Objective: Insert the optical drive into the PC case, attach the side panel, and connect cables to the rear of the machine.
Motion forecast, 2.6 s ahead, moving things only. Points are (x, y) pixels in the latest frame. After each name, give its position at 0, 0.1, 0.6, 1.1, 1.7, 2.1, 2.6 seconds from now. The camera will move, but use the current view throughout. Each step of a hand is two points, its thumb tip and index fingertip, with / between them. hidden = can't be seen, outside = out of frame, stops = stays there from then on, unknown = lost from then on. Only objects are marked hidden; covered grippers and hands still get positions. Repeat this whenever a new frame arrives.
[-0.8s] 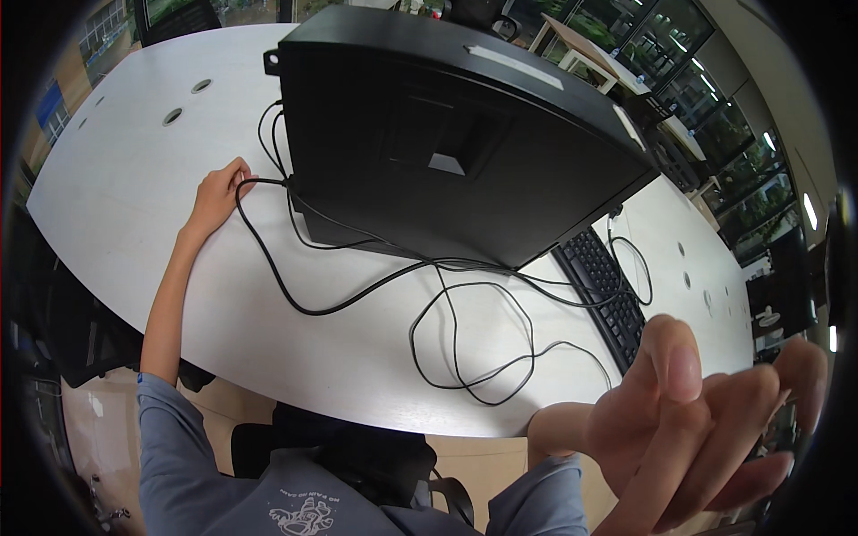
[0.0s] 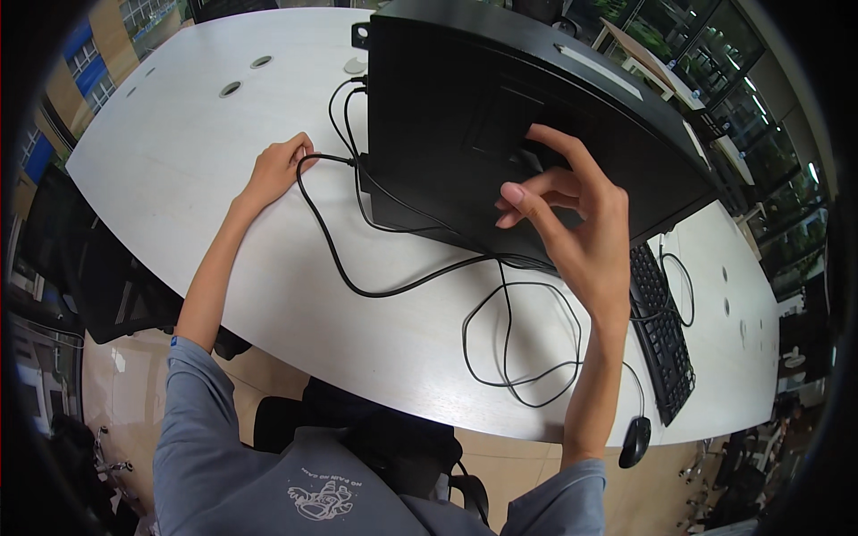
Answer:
right hand: (512, 187)/(527, 139) (508, 172)/(520, 140) (502, 134)/(523, 147) (504, 132)/(523, 144) (491, 137)/(514, 135) (629, 267)/(632, 268) (653, 277)/(657, 269)

